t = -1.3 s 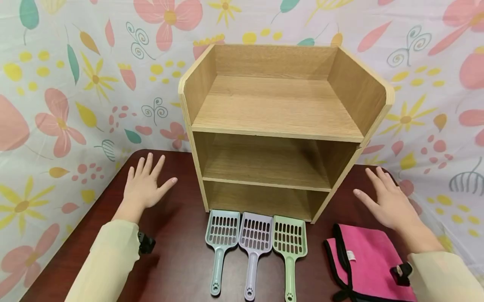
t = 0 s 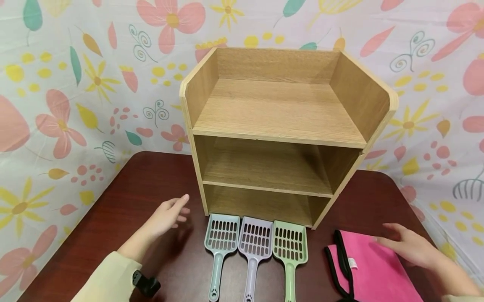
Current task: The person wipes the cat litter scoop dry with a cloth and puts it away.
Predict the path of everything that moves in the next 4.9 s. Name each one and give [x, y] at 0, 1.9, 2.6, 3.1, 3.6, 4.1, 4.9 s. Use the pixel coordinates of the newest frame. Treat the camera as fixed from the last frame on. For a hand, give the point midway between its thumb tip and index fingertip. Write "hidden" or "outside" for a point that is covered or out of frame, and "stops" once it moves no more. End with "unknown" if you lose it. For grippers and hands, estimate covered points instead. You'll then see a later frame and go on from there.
light blue litter scoop: [221, 242] [221, 234] [215, 229] [227, 223] [259, 228] [264, 227] [273, 228]
pink cloth with black trim: [372, 268] hidden hidden [347, 254] [320, 244] [299, 239] [310, 245]
left hand: [196, 198] [218, 248] [209, 242] [218, 234] [247, 236] [258, 232] [265, 232]

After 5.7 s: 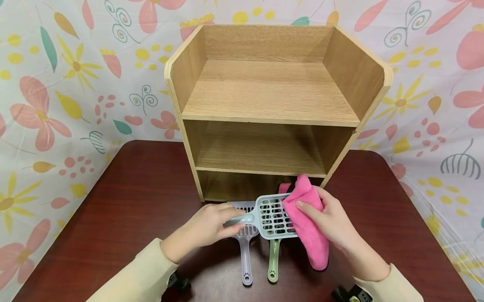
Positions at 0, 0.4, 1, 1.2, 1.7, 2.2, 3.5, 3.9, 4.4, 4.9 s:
light blue litter scoop: [267, 217] [268, 218] [274, 220] [276, 231] [272, 221] [266, 214] [257, 210] stops
pink cloth with black trim: [308, 221] [305, 216] [298, 217] [288, 216] [298, 217] [306, 214] [292, 203] [296, 200] [287, 202] [279, 204]
left hand: [253, 220] [253, 220] [260, 218] [264, 220] [258, 215] [251, 213] stops
right hand: [306, 198] [298, 197] [285, 202] [278, 206] [289, 202] [303, 197] [277, 215] [282, 216] stops

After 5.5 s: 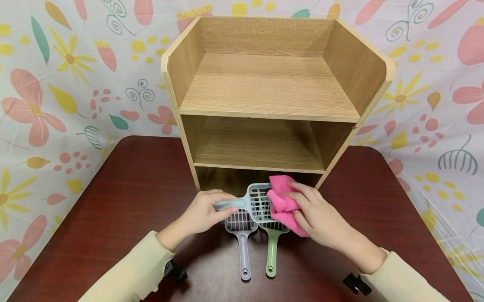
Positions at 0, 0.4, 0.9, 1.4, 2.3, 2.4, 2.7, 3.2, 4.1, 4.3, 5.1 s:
light blue litter scoop: [259, 203] [256, 200] [252, 199] [257, 196] [257, 196] [256, 196] [254, 194] [257, 203] stops
pink cloth with black trim: [285, 205] [279, 204] [285, 205] [289, 203] [291, 201] [291, 202] [302, 205] [297, 219] [293, 223] [291, 224] [287, 226]
left hand: [244, 205] [247, 202] [249, 202] [246, 202] [245, 201] [243, 200] [238, 199] [238, 206] stops
right hand: [297, 202] [287, 207] [276, 215] [281, 219] [285, 217] [292, 214] [310, 204] [309, 195] [306, 190] [304, 189] [296, 191]

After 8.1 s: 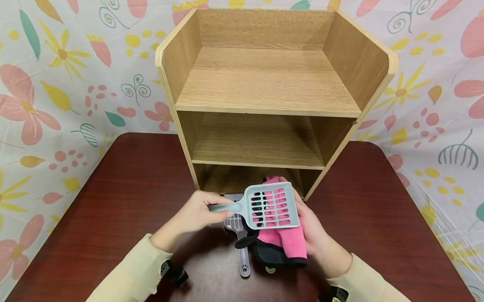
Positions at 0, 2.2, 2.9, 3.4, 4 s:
light blue litter scoop: [259, 206] [244, 198] [237, 176] [233, 152] [225, 91]
pink cloth with black trim: [284, 230] [308, 231] [318, 226] [328, 220] [333, 223]
left hand: [241, 211] [226, 204] [216, 186] [205, 166] [200, 112]
right hand: [291, 186] [322, 205] [333, 209] [353, 194] [354, 197]

